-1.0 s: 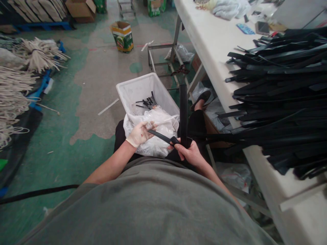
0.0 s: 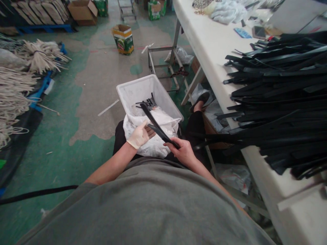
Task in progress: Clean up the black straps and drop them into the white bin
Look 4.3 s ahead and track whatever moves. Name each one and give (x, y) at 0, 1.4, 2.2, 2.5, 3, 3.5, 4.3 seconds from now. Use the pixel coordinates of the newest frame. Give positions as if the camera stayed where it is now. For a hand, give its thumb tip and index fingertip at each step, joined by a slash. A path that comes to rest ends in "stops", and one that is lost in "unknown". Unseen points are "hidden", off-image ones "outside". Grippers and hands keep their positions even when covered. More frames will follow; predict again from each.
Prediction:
black strap: (159, 133) (157, 139) (162, 134) (161, 136) (161, 134) (160, 134) (158, 127)
black strap: (159, 129) (159, 151) (169, 138) (172, 124) (154, 137) (144, 140) (138, 123)
clear plastic sleeve: (156, 125) (159, 124) (158, 123) (154, 126) (155, 124) (151, 125) (152, 114)
left hand: (147, 122)/(152, 123) (145, 119)/(148, 124) (147, 124)/(150, 124) (148, 124)/(152, 126) (149, 124)/(151, 125) (158, 130)/(160, 131) (156, 127)/(157, 128)
right hand: (166, 145)/(165, 145) (167, 150)/(166, 150) (170, 143)/(169, 146) (168, 145)/(166, 147) (168, 146)/(166, 147) (164, 142)/(161, 141) (156, 130)/(155, 130)

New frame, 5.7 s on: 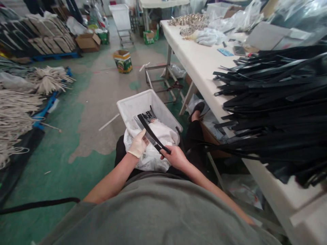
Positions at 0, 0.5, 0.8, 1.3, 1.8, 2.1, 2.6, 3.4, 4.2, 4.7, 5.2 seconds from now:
black strap: (155, 144) (158, 139) (156, 146) (159, 149) (160, 149) (158, 144) (157, 147) (158, 147) (154, 143) (156, 148) (147, 135)
black strap: (152, 134) (148, 131) (149, 135) (154, 142) (159, 124) (155, 125) (153, 128) (156, 131) (142, 142) (146, 128) (127, 143)
clear plastic sleeve: (143, 129) (150, 133) (148, 138) (150, 137) (152, 134) (148, 126) (144, 129) (144, 131) (155, 145) (160, 157) (159, 163)
left hand: (149, 131)/(148, 132) (156, 135)/(154, 137) (153, 135)/(152, 136) (151, 131)/(152, 131) (150, 126)/(155, 129) (152, 129)/(155, 131) (146, 124)/(150, 126) (148, 130)/(149, 132) (139, 121)/(143, 122) (152, 131)/(153, 129) (141, 116)/(145, 118)
right hand: (160, 150)/(161, 156) (160, 145)/(160, 151) (160, 148)/(161, 154) (164, 154)/(164, 160) (157, 143)/(159, 148) (157, 141)/(158, 146) (156, 143)/(158, 147) (158, 141)/(157, 144) (158, 147)/(157, 148) (154, 143)/(152, 139) (150, 149)/(153, 151)

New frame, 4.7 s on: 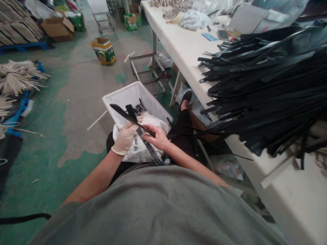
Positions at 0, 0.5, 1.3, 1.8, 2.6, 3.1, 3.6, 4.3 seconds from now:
black strap: (145, 140) (135, 127) hidden hidden hidden hidden hidden hidden
black strap: (133, 120) (115, 138) (190, 115) (188, 114) (185, 115) (161, 115) (140, 121) (147, 98)
clear plastic sleeve: hidden hidden hidden hidden hidden (136, 116) (119, 91) (146, 122)
left hand: (139, 122)/(140, 120) (126, 109)/(130, 110) unknown
right hand: (142, 135)/(141, 131) (140, 141)/(144, 143) (177, 127)/(174, 128) (178, 128)/(175, 130) (174, 129)/(172, 131) (151, 129)/(147, 131) (140, 144)/(142, 145) (147, 122)/(147, 125)

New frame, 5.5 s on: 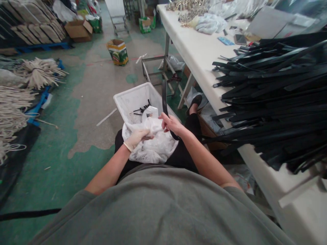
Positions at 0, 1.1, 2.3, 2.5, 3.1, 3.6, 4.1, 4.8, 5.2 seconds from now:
black strap: (165, 101) (147, 136) (153, 135) (150, 134) (152, 131) (154, 134) (159, 135) (155, 142) (160, 141)
black strap: hidden hidden hidden (163, 140) (158, 131) (160, 133) (161, 133) (180, 146) (181, 115)
clear plastic sleeve: (153, 121) (135, 121) (141, 120) (134, 118) (138, 119) (146, 128) (153, 130) (145, 135) (155, 131)
left hand: (150, 131)/(150, 135) (134, 116)/(138, 119) (147, 126)/(148, 129) (143, 124)/(144, 127) (149, 126)/(151, 130) (148, 126)/(150, 128) (157, 132)/(159, 134) (125, 109)/(127, 106) (152, 140)/(155, 138)
right hand: (160, 113)/(159, 121) (151, 151)/(155, 158) (152, 144)/(153, 143) (157, 140)/(157, 145) (153, 135)/(154, 141) (155, 136)/(156, 142) (158, 133)/(159, 132) (167, 149)/(163, 150) (171, 117)/(167, 119)

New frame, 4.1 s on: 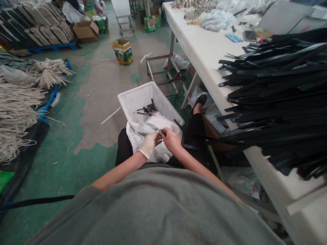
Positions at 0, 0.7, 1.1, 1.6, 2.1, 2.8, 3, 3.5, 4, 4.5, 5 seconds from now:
black strap: (161, 134) (158, 141) (162, 141) (166, 141) (166, 140) (171, 121) (163, 102) hidden hidden hidden hidden
black strap: (164, 132) (182, 146) (184, 115) (177, 120) (175, 131) (225, 113) (210, 107) (210, 117) (185, 124) (167, 123) (166, 130)
clear plastic sleeve: (155, 129) (147, 134) (157, 130) (165, 146) (166, 152) (149, 113) hidden hidden hidden hidden hidden
clear plastic sleeve: hidden hidden hidden hidden hidden hidden hidden hidden hidden (153, 124) (157, 138)
left hand: (160, 131)/(162, 133) (129, 108)/(130, 105) (154, 139)/(158, 138) (157, 138)/(159, 132) (172, 147)/(171, 151) (149, 93)/(150, 99) unknown
right hand: (161, 132)/(162, 131) (169, 149)/(166, 150) (174, 116)/(170, 118) (166, 120)/(162, 122) (162, 129)/(164, 133) (213, 105)/(210, 104) (204, 103)/(205, 100) (201, 111)/(195, 110) (174, 124)/(167, 126) (156, 127)/(156, 130) (159, 134)/(162, 136)

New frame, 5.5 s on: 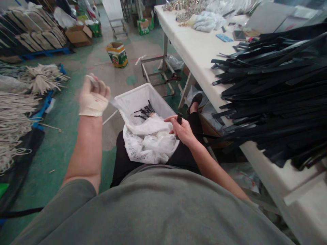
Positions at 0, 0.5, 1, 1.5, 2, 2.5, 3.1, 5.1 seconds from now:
black strap: (179, 120) (158, 139) (157, 138) (151, 132) (148, 135) (150, 136) (147, 125) (156, 136)
clear plastic sleeve: (113, 103) (149, 131) (150, 133) (139, 125) (135, 126) (138, 125) (123, 107) hidden
left hand: (93, 79)/(106, 81) (146, 123)/(149, 128) (155, 131)/(160, 137) (135, 122)/(136, 121) (135, 122)/(139, 122) (139, 124)/(142, 124) (133, 113)/(136, 114) unknown
right hand: (168, 119)/(165, 122) (149, 144)/(150, 151) (148, 142)/(150, 149) (157, 144)/(156, 149) (156, 146)/(155, 151) (156, 145)/(155, 151) (158, 136)/(157, 141) (156, 138)/(152, 137)

